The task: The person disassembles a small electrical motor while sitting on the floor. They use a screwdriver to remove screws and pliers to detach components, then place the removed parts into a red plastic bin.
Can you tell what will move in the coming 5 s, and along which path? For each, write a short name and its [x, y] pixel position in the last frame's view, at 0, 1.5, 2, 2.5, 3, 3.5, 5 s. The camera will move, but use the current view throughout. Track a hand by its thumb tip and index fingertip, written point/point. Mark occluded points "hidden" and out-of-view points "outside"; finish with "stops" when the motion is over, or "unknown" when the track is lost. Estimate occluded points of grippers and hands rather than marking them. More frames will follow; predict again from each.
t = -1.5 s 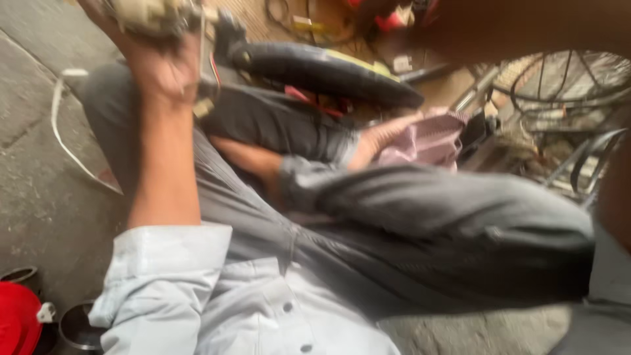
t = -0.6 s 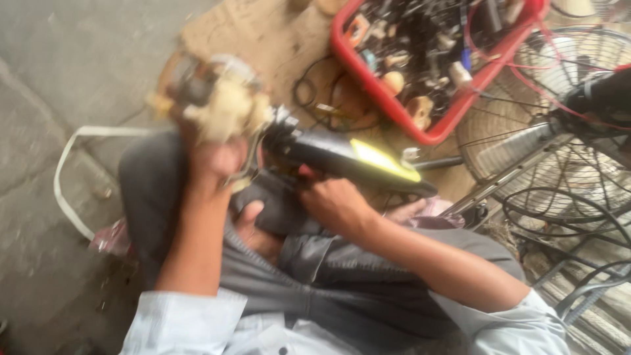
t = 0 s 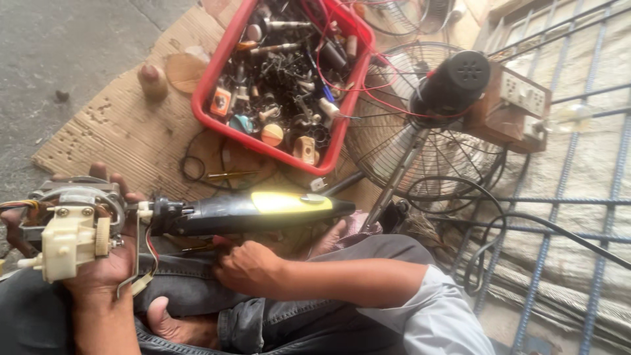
fan motor with cream gearbox and attached black-yellow arm: [77, 225] [145, 232] [169, 236] [167, 244] [175, 240] [180, 242] [170, 245]
small yellow screwdriver: [205, 248] [251, 274] [179, 256] [167, 252] [173, 248] [189, 229] [190, 246]
left hand: [7, 225]/[58, 190] [75, 223]/[105, 209] [94, 207]/[137, 197] [109, 208]/[129, 210] [105, 206]/[144, 200] [114, 209]/[147, 198] [104, 210]/[142, 202]
right hand: [230, 275]/[236, 273] [248, 288]/[245, 271] [206, 258]/[181, 248] [188, 256]/[171, 248] [189, 248]/[173, 242] [181, 237]/[205, 211] [204, 251]/[167, 234]

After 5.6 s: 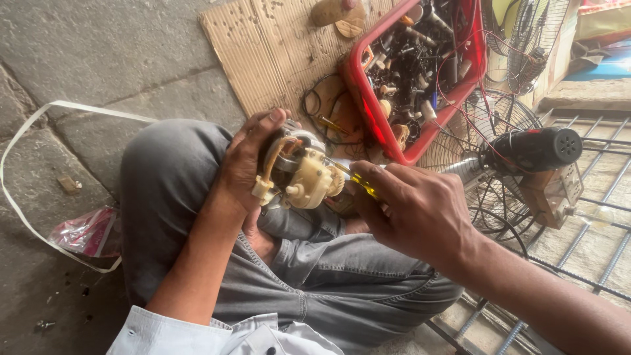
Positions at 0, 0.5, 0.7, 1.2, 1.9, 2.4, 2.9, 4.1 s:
fan motor with cream gearbox and attached black-yellow arm: [301, 172] [307, 171] [307, 170] [307, 175] [305, 162] [286, 135] [273, 133] [273, 130]
small yellow screwdriver: [363, 183] [361, 182] [368, 179] [362, 172] [342, 156] [405, 193] [348, 188] [340, 193]
left hand: [278, 114]/[288, 116] [281, 116]/[290, 117] [284, 114]/[292, 113] [282, 122]/[292, 119] [277, 111]/[292, 116] [253, 89]/[278, 106] [242, 84]/[270, 100] [244, 85]/[267, 100]
right hand: [359, 190]/[354, 168] [357, 188]/[351, 166] [360, 184]/[352, 166] [349, 177]/[345, 171] [356, 170]/[344, 159] [383, 191]/[424, 171] [335, 187]/[369, 175] [344, 196]/[346, 184]

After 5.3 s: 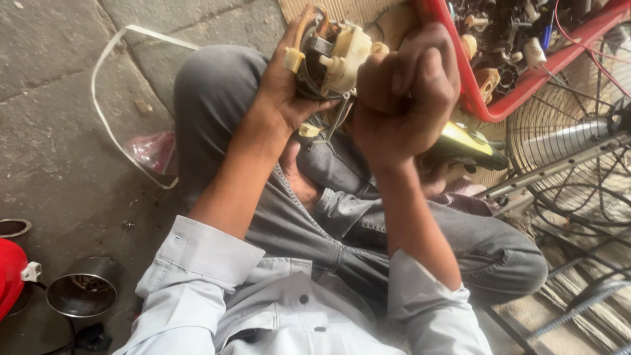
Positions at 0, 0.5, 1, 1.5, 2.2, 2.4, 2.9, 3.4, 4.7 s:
fan motor with cream gearbox and attached black-yellow arm: [335, 59] [333, 54] [336, 61] [342, 55] [370, 75] [376, 74] [368, 87] [362, 80] [273, 64]
small yellow screwdriver: hidden hidden hidden [392, 77] [388, 106] [375, 104] [422, 123] [421, 102] [367, 42]
left hand: [298, 13]/[335, 25] [296, 10]/[335, 23] [293, 16]/[332, 30] [305, 9]/[346, 25] [322, 25]/[343, 38] [325, 23]/[345, 41] [323, 32]/[342, 45] [320, 23]/[342, 40] [275, 10]/[299, 23]
right hand: [439, 52]/[407, 81] [443, 65]/[404, 82] [456, 49]/[416, 79] [445, 51]/[401, 68] [393, 97]/[407, 131] [369, 96]/[392, 121] [391, 124]/[396, 134] [415, 125]/[413, 117] [373, 61]/[367, 48]

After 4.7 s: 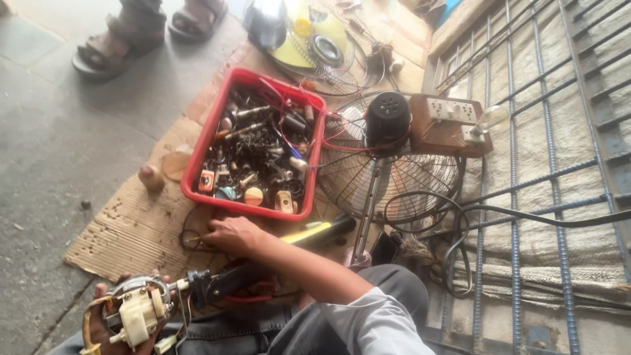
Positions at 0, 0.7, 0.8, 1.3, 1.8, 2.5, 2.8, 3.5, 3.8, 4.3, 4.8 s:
fan motor with cream gearbox and attached black-yellow arm: [136, 311] [142, 297] [144, 300] [161, 298] [168, 302] [182, 291] [184, 286] [184, 306] [183, 313] [173, 323] [171, 327]
left hand: [115, 278]/[140, 270] [108, 275]/[144, 265] [106, 281]/[145, 270] [109, 282]/[159, 269] [115, 278]/[153, 267] [129, 269]/[165, 262] [128, 268]/[164, 265] [134, 278]/[171, 273] [134, 286]/[181, 265] [138, 299]/[185, 268] [147, 305]/[189, 274]
right hand: [213, 244]/[202, 241] [372, 64]/[371, 50] [334, 145]/[328, 133] [302, 196]/[293, 186] [313, 179]/[308, 177] [352, 147]/[347, 132] [365, 144]/[368, 120] [334, 102]/[346, 82] [325, 119]/[336, 101] [320, 137]/[328, 129] [304, 175]/[308, 172]

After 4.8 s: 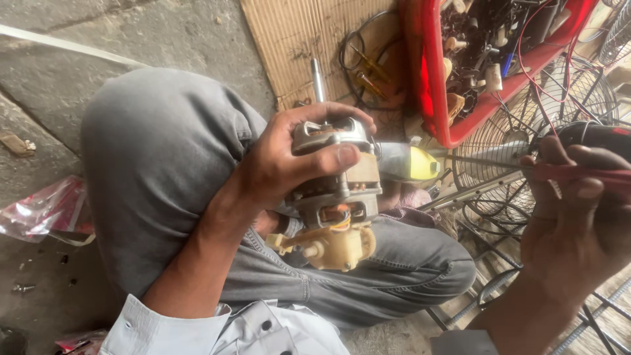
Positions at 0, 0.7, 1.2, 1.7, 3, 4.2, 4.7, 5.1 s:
fan motor with cream gearbox and attached black-yellow arm: [333, 192] [335, 175] [339, 113] [329, 99] [332, 102] [342, 124] [332, 105] [321, 89]
red-handled screwdriver: [572, 174] [531, 199] [447, 270] [437, 256] [432, 242] [395, 198] [384, 188] [403, 199]
left hand: [348, 160]/[368, 132] [340, 128]/[351, 101] [302, 44]/[331, 56] [293, 36]/[335, 58] [300, 43]/[330, 59] [306, 57]/[323, 71] [301, 49]/[326, 66] [289, 29]/[321, 44]
right hand: [593, 182]/[583, 170] [544, 214]/[567, 209] [435, 251]/[506, 314] [423, 240]/[499, 295] [459, 259]/[463, 235] [418, 238]/[400, 208] [392, 213]/[389, 185] [405, 209]/[403, 176]

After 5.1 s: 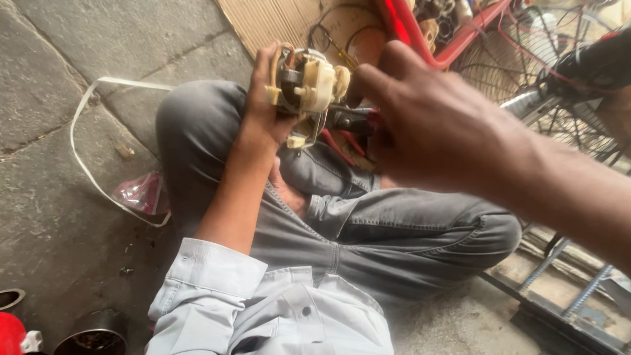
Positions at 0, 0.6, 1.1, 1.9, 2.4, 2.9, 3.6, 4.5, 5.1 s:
fan motor with cream gearbox and attached black-yellow arm: [308, 81] [289, 76] [288, 77] [294, 74] [296, 77] [298, 80] [291, 76] [296, 80] [298, 87]
red-handled screwdriver: [373, 117] [385, 103] [377, 100] [372, 101] [390, 101] [348, 104] [361, 102] [386, 108] [320, 129]
left hand: [271, 42]/[299, 51] [246, 42]/[284, 49] [245, 46]/[283, 49] [249, 45]/[287, 48] [247, 44]/[287, 49] [249, 46]/[288, 51] [247, 45]/[288, 46] [251, 44]/[288, 49] [268, 47]/[289, 59]
right hand: [375, 122]/[367, 101] [368, 108]/[405, 88] [350, 103]/[401, 86] [360, 99]/[402, 81] [443, 95]/[421, 87] [462, 90]/[417, 111] [449, 64]/[417, 94] [419, 106]/[408, 90] [310, 153]/[332, 123]

